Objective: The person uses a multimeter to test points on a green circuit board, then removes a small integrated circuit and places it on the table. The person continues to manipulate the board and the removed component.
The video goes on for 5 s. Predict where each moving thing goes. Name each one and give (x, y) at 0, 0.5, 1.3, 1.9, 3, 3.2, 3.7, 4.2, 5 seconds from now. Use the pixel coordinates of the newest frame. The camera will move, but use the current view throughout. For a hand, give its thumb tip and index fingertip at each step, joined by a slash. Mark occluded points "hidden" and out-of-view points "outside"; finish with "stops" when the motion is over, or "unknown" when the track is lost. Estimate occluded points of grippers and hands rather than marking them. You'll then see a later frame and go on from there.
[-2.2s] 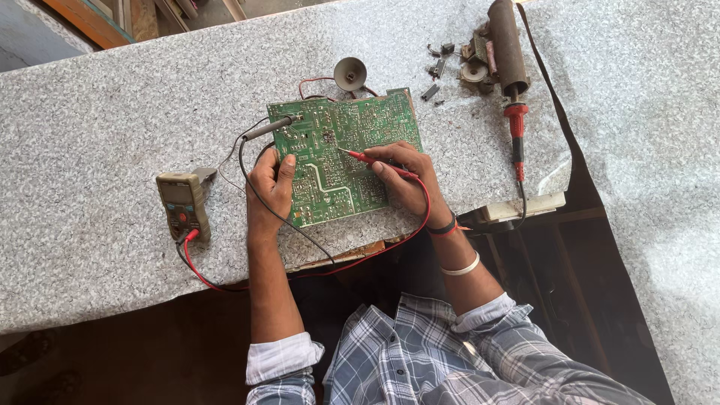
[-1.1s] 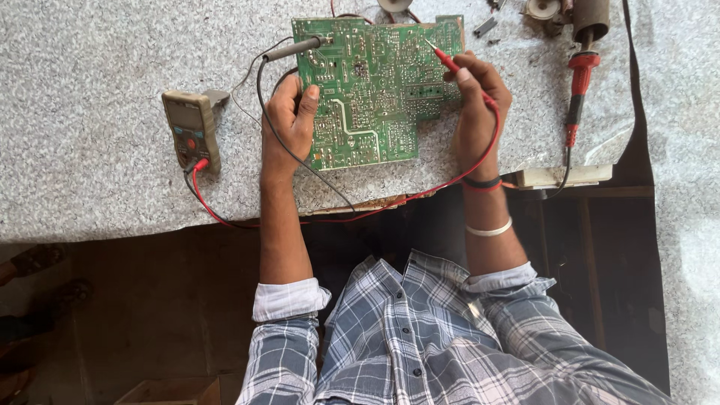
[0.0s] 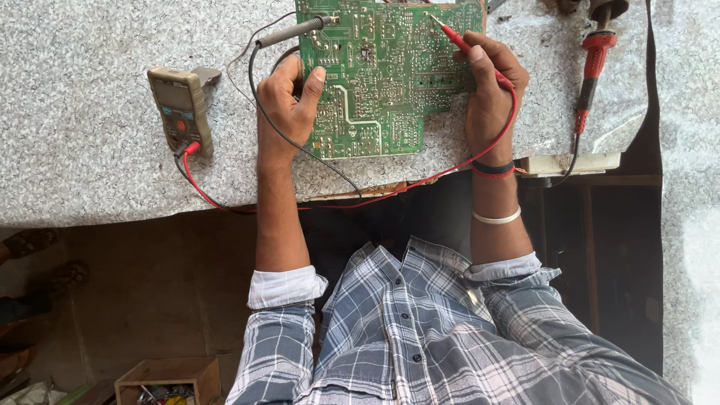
red multimeter probe: (471, 52) (472, 58) (481, 53) (482, 78) (498, 85) (496, 86) (504, 92) (515, 97) (508, 95)
right hand: (475, 53)/(467, 36) (479, 59)/(470, 39) (487, 55)/(479, 45) (473, 62)/(453, 51) (475, 66)/(481, 65) (470, 67)/(477, 67) (483, 73)/(479, 73) (494, 79)/(497, 84) (484, 80)/(488, 82)

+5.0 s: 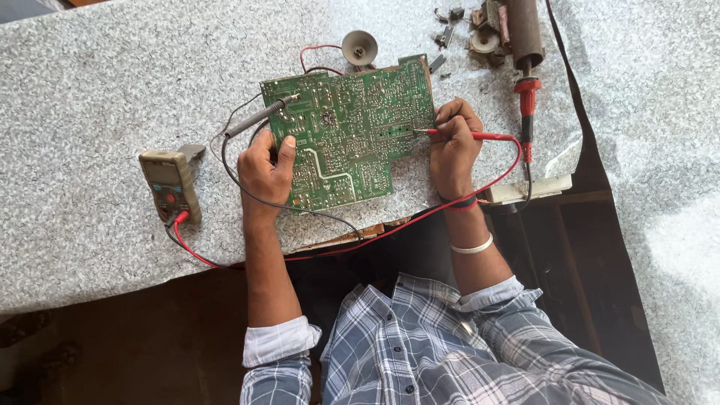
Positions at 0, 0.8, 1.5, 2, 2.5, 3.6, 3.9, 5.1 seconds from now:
red multimeter probe: (467, 134) (462, 131) (459, 132) (455, 133) (457, 132) (462, 119) (466, 117) (462, 123)
right hand: (444, 124)/(447, 125) (439, 122)/(440, 120) (436, 122)/(434, 119) (432, 122)/(430, 118) (434, 123)/(432, 117) (449, 103)/(440, 102) (452, 104)/(444, 104) (449, 112)/(445, 97)

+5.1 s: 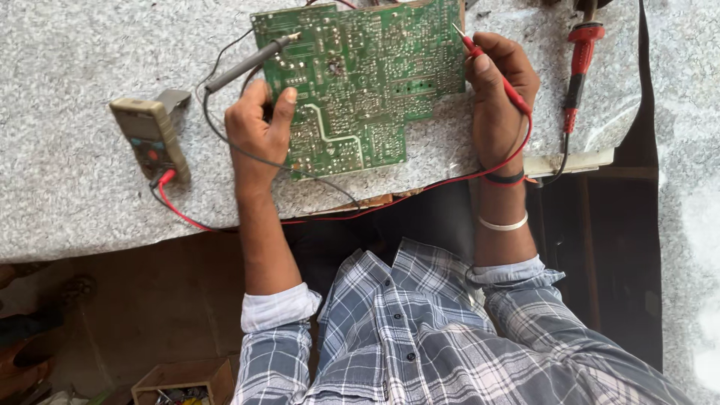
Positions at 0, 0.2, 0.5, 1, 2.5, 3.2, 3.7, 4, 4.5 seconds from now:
red multimeter probe: (495, 73) (496, 70) (494, 63) (495, 64) (485, 69) (456, 67) (467, 62) (474, 59) (488, 51)
left hand: (293, 88)/(274, 114) (298, 81)/(278, 111) (297, 78)/(275, 110) (298, 75)/(285, 100) (295, 80)/(277, 108) (299, 78)/(281, 105) (300, 79)/(285, 105) (298, 79)/(283, 107) (297, 80)/(279, 110)
right hand: (481, 59)/(478, 39) (481, 55)/(476, 35) (481, 51)/(474, 33) (481, 51)/(485, 25) (495, 64)/(475, 54) (458, 75)/(448, 53) (473, 66)/(457, 42) (476, 63)/(463, 43) (491, 51)/(477, 30)

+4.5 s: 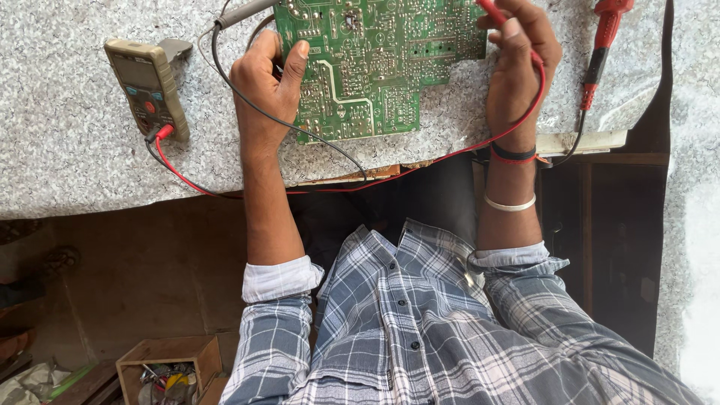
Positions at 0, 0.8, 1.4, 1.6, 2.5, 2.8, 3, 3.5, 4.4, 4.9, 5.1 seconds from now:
green circuit board: (376, 56) (375, 57) (354, 52) (340, 49) (331, 52) (339, 42) (340, 38) (337, 44) stops
red multimeter probe: (506, 25) (519, 20) (540, 18) (493, 36) (460, 54) stops
left hand: (306, 43)/(283, 76) (305, 45)/(285, 75) (280, 30)/(269, 60) (256, 19)/(247, 50) (248, 19)/(242, 49) (257, 18)/(250, 46) (252, 13)/(249, 41) (158, 66)/(162, 66) outside outside outside
right hand: (509, 24)/(496, 2) (524, 22)/outside (505, 30)/outside (472, 27)/outside unknown

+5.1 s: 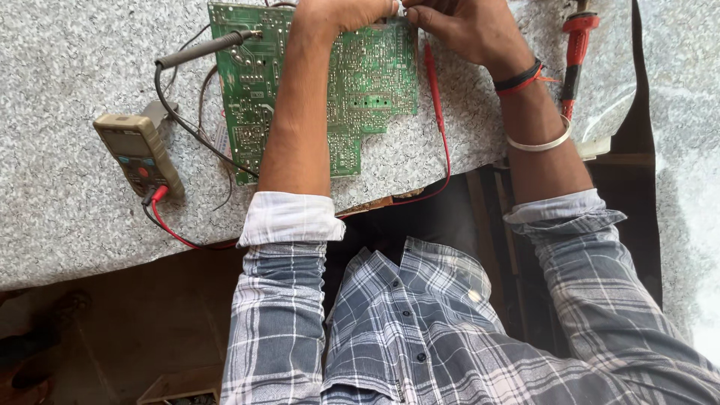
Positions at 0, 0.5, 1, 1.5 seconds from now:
tiny electronic component: (404, 11) (395, 20) (389, 18) (400, 17)
left hand: (401, 8)/(394, 9) (386, 18)/(396, 3) (375, 23)/(389, 9) (389, 13)/(406, 1)
right hand: (413, 15)/(411, 10) (411, 33)/(410, 24) (393, 32)/(398, 23) (406, 32)/(400, 6)

